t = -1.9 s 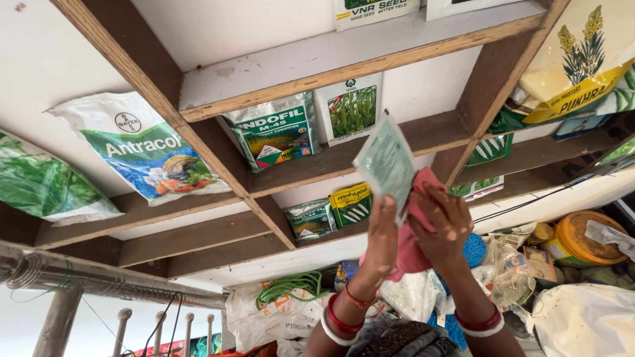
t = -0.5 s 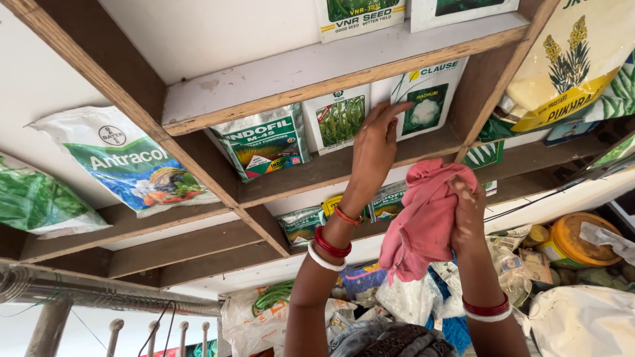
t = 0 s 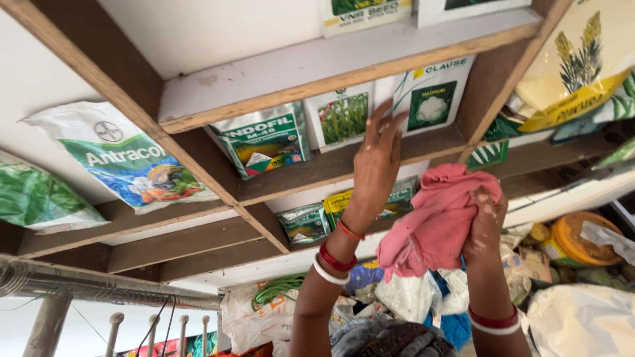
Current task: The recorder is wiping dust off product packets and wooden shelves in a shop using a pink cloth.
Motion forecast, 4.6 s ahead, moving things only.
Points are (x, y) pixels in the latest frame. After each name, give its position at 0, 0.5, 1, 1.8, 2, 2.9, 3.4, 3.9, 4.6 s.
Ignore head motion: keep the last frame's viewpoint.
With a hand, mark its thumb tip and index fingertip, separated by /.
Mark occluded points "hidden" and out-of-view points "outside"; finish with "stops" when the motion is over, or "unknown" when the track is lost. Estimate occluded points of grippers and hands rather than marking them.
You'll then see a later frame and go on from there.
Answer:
pink cloth: (435, 220) (395, 208) (249, 203) (234, 197) (232, 196) (233, 200) (240, 186) (240, 199) (258, 199)
left hand: (397, 134)/(405, 114) (269, 189)/(268, 186) (204, 157)/(152, 147) (214, 162)/(164, 143) (211, 163)/(161, 144) (217, 156)/(164, 142) (219, 158)/(167, 144) (221, 158)/(169, 145) (221, 161)/(171, 147)
right hand: (478, 188)/(475, 181) (424, 175)/(428, 167) (244, 130)/(232, 112) (229, 135)/(223, 110) (217, 145)/(207, 117) (215, 146)/(216, 126) (241, 141)/(249, 125) (237, 156)/(228, 134) (270, 164)/(279, 137)

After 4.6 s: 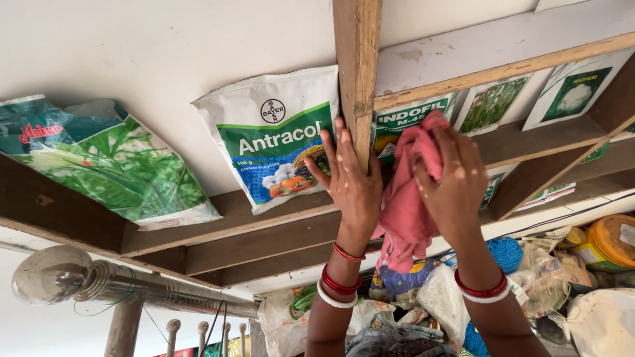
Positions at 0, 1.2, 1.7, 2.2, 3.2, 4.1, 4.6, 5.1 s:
pink cloth: (409, 190) (413, 200) (467, 178) (462, 176) (461, 187) (328, 216) (294, 217) (291, 214)
left hand: (367, 151)/(342, 134) (367, 152)/(343, 134) (366, 156)/(344, 133) (366, 158)/(346, 136) (365, 156)/(345, 136) (292, 197)/(274, 186) (262, 207)/(236, 192) (264, 206)/(252, 188)
right hand: (424, 154)/(443, 125) (408, 184)/(403, 164) (514, 137)/(527, 117) (482, 118)/(493, 86) (475, 157)/(492, 131) (324, 177)/(326, 165) (246, 182)/(217, 161) (231, 169)/(211, 154)

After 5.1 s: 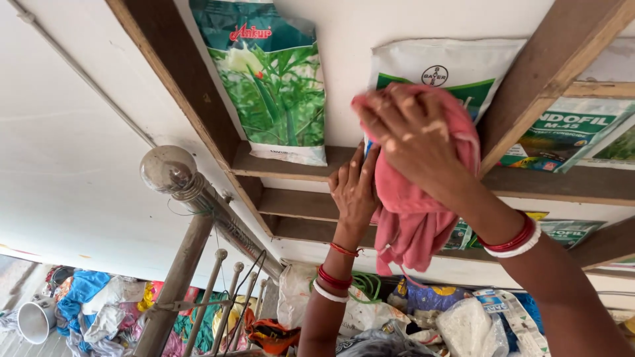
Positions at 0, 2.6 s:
pink cloth: (417, 178) (431, 105)
left hand: (372, 166)/(372, 145) (372, 194)/(350, 160)
right hand: (373, 117)/(366, 95) outside

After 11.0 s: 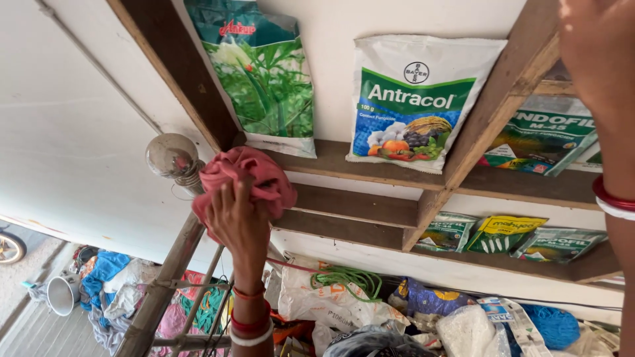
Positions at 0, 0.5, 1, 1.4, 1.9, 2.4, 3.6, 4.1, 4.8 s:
pink cloth: (248, 184) (373, 157) (386, 175) (409, 229) (504, 267) outside outside outside (579, 150)
left hand: (259, 197)/(253, 178) (390, 175)/(399, 156) (396, 211)/(398, 187) (399, 252)/(388, 239) (493, 281)/(495, 255) (563, 234)/(587, 230) outside/(625, 128) outside (483, 153)/(478, 127)

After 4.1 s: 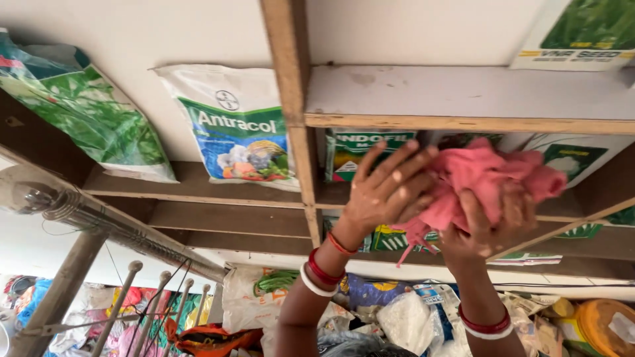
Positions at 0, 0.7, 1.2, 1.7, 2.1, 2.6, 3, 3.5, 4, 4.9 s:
pink cloth: (476, 183) (378, 174) (374, 183) (369, 179) (370, 178) (368, 186) (361, 180) (365, 187) (364, 195) (357, 190)
left hand: (433, 189)/(426, 175) (304, 179)/(271, 160) (296, 184)/(271, 163) (299, 185)/(274, 162) (295, 184)/(270, 163) (293, 185)/(272, 163) (298, 184)/(275, 164) (299, 184)/(274, 165) stops
right hand: (446, 206)/(457, 191) (353, 177)/(333, 163) (334, 195)/(325, 179) (334, 182)/(330, 160) (347, 183)/(343, 161) (345, 188)/(351, 173) (335, 186)/(359, 156) (344, 187)/(383, 162) (367, 173)/(411, 158) (344, 191)/(369, 154)

